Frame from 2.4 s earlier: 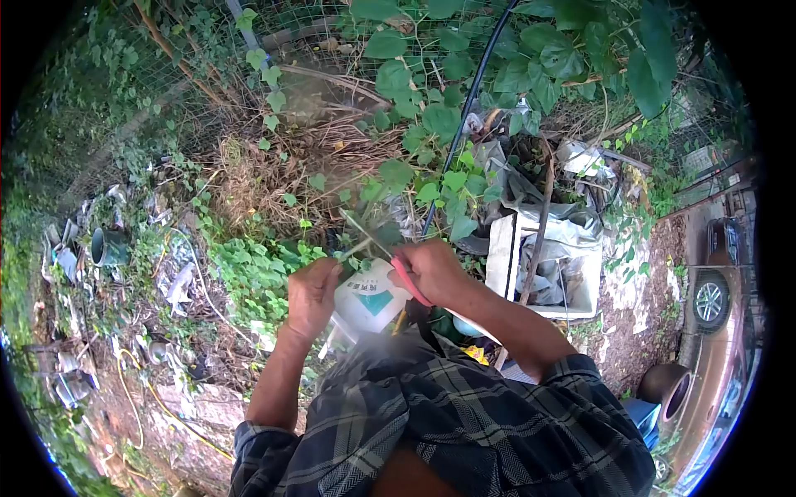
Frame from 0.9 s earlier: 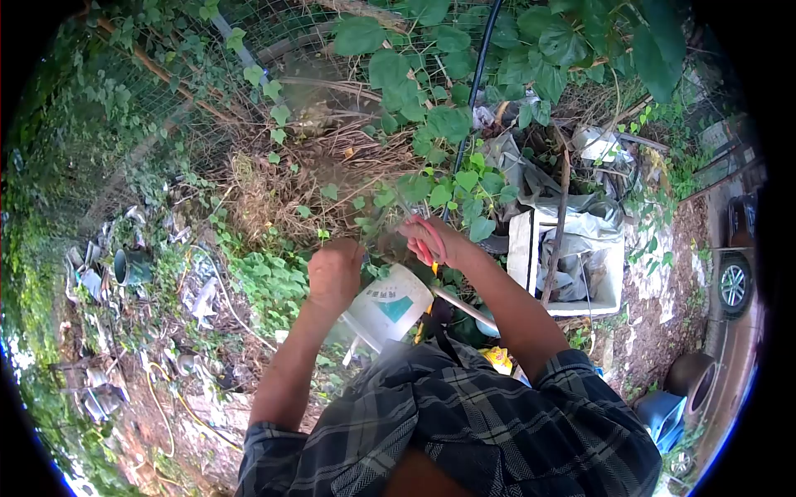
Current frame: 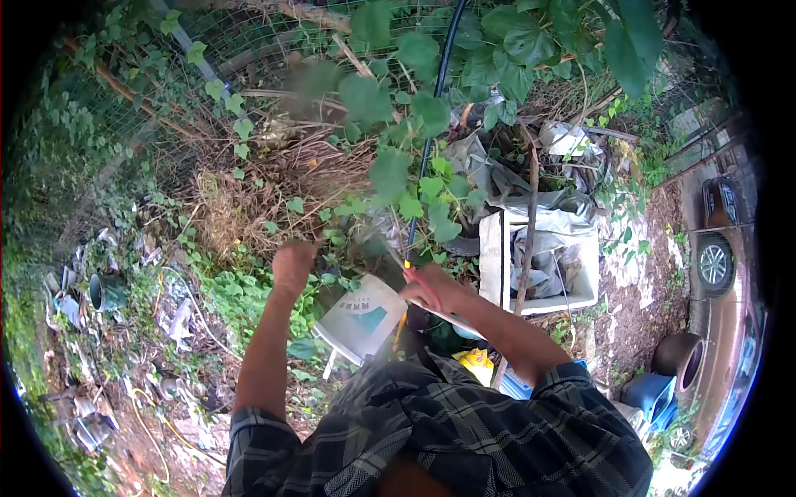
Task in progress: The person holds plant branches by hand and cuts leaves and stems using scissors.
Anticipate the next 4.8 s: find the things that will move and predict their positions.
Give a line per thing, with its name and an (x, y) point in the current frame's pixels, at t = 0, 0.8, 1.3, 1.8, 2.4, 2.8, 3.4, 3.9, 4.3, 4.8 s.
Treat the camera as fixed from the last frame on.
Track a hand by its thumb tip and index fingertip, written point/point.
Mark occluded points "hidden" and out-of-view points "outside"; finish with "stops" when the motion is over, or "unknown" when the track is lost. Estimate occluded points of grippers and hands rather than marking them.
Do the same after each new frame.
pink-handled scissors: (405, 268) (447, 250) (412, 227) (450, 241) (479, 339) (481, 328) (451, 246) (409, 209) (421, 187) (458, 230)
long leafy vine: (373, 93) (373, 93) (373, 93) (373, 93) (377, 57) (334, 158) (379, 254) (385, 258) (317, 294) (323, 201)
left hand: (309, 254)/(309, 253) (379, 178)/(373, 176) (380, 234)/(380, 230) (337, 201)/(338, 198) (373, 32)/(399, 22) (303, 183)/(299, 180) (383, 300)/(380, 306) (396, 298)/(393, 305) (317, 315)/(322, 323) (382, 167)/(378, 142)
right hand: (405, 299)/(412, 297) (437, 266)/(450, 270) (398, 239)/(412, 241) (443, 258)/(452, 260) (478, 340)/(482, 352) (474, 333)/(482, 335) (440, 251)/(456, 260) (400, 212)/(410, 212) (413, 178)/(415, 180) (447, 232)/(453, 236)

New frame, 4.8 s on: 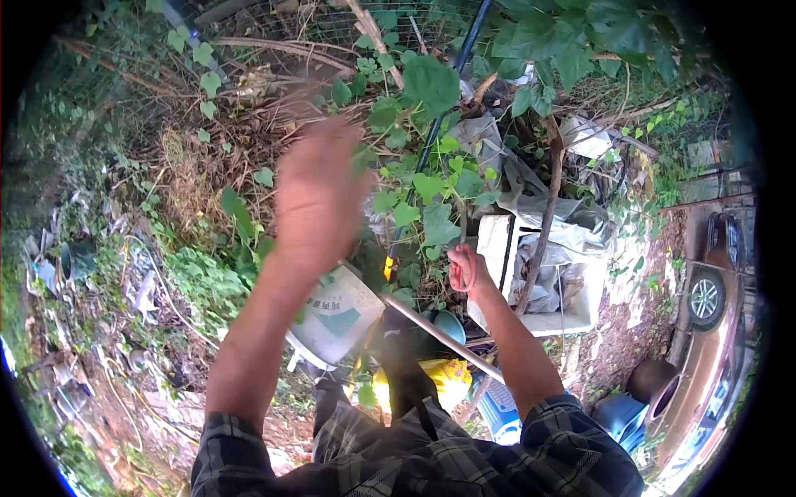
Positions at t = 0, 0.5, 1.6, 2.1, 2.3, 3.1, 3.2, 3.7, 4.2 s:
pink-handled scissors: (463, 252) (420, 196) (460, 349) (472, 368) (477, 374) (490, 377) (492, 378) (500, 379) (498, 346)
branch with broad green leaves: hidden hidden hidden hidden hidden hidden hidden (363, 21) (415, 250)
small leafy vine sprig: (420, 97) (408, 124) (399, 139) hidden hidden hidden hidden hidden hidden
left hand: (361, 172)/(357, 129) (378, 159)/(364, 165) (397, 232)/(384, 195) unknown
right hand: (448, 253)/(455, 258) (404, 186)/(417, 201) (451, 345)/(456, 349) (461, 360)/(466, 371) (461, 371)/(465, 385) (497, 393)/(498, 397) (491, 398)/(492, 401) (494, 376)/(495, 378) (500, 307)/(494, 321)

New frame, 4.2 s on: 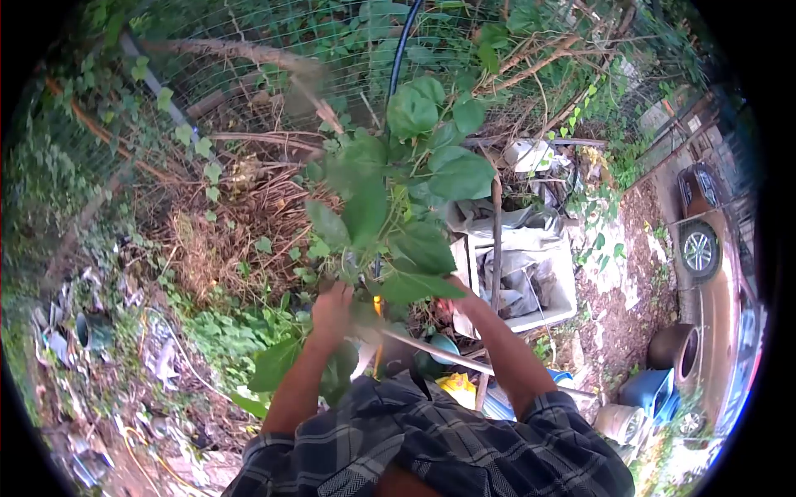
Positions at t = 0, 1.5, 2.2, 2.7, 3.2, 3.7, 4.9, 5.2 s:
pink-handled scissors: (440, 302) (303, 322) (263, 391) (194, 433) (202, 490) outside outside outside
branch with broad green leaves: (367, 248) (258, 359) (235, 448) (215, 481) outside outside outside outside
left hand: (351, 287)/(346, 286) (276, 371)/(282, 375) (245, 455)/(252, 456) (217, 485)/(226, 485) outside outside outside outside
right hand: (431, 274)/(432, 286) (300, 316)/(306, 308) (265, 397)/(265, 382) (196, 439)/(202, 433) outside/(215, 495) outside outside outside

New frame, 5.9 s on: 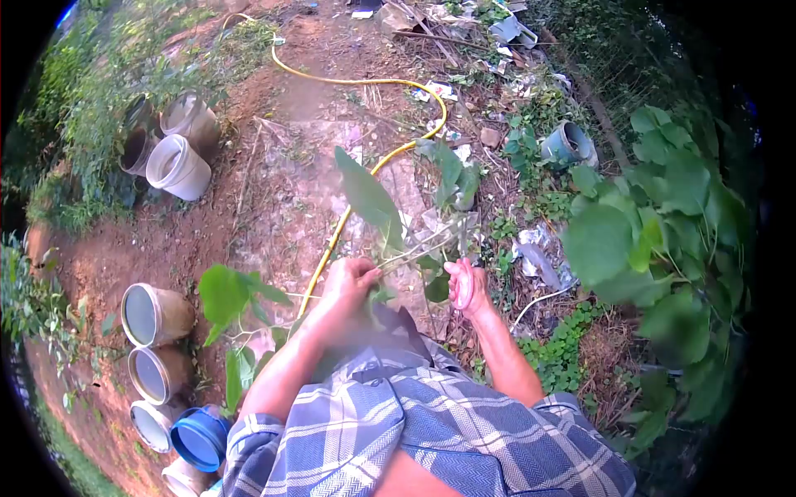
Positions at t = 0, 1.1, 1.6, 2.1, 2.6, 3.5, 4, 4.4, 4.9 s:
pink-handled scissors: (464, 266) (423, 8) outside outside outside outside outside outside outside
branch with broad green leaves: (373, 265) outside outside outside outside outside outside outside outside
left hand: (378, 274)/(375, 278) outside/(367, 5) outside outside outside outside outside outside outside
right hand: (448, 264)/(455, 276) (413, 8)/(414, 12) outside outside outside outside outside outside outside

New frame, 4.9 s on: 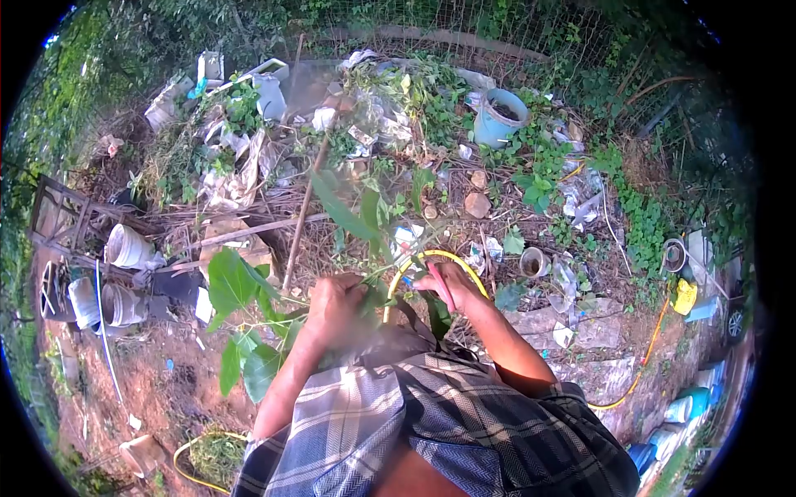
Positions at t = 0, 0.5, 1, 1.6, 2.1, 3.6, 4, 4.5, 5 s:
pink-handled scissors: (434, 270) (426, 248) (413, 261) (443, 244) (411, 263) (398, 251) (400, 264) (394, 255) (388, 270)
branch with broad green leaves: (330, 280) (318, 268) (319, 283) (308, 260) (308, 276) (330, 276) (328, 260) (334, 271) (330, 281)
left hand: (366, 294)/(358, 297) (333, 269)/(336, 277) (346, 283)/(345, 282) (337, 253)/(332, 257) (351, 265)/(347, 267) (351, 261)/(350, 267) (340, 238)/(339, 247) (358, 258)/(358, 256) (350, 280)/(334, 263)
right hand: (415, 283)/(434, 289) (408, 268)/(415, 272) (403, 272)/(423, 283) (425, 264)/(441, 271) (398, 286)/(417, 289) (387, 271)/(391, 263) (389, 290)/(398, 265) (386, 271)/(392, 267) (379, 290)/(396, 296)

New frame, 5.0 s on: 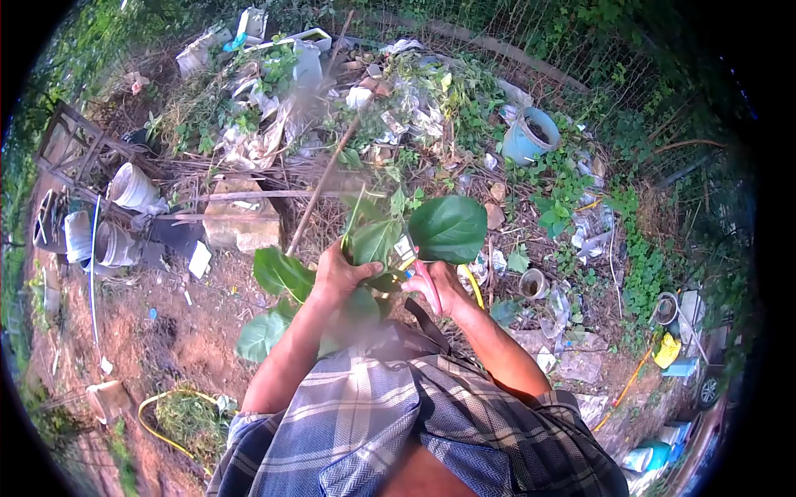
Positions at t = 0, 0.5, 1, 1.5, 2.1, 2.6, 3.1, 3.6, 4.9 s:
pink-handled scissors: (419, 266) (469, 246) (489, 243) (497, 260) (467, 231) (488, 230) (459, 231) (452, 242) (438, 217)
branch with broad green leaves: (354, 265) (355, 259) (368, 244) (348, 237) (362, 263) (334, 242) (354, 237) (334, 234) (342, 254)
left hand: (377, 268)/(361, 247) (360, 281)/(354, 266) (381, 245)/(379, 245) (346, 235)/(347, 236) (374, 279)/(371, 277) (346, 231)/(342, 236) (371, 247)/(370, 247) (354, 231)/(350, 225) (376, 248)/(374, 250)
right hand: (407, 284)/(422, 293) (447, 256)/(454, 261) (468, 245)/(476, 249) (476, 276)/(485, 278) (449, 230)/(457, 246) (468, 251)/(476, 257) (456, 235)/(471, 237) (455, 249)/(471, 245) (419, 231)/(433, 243)

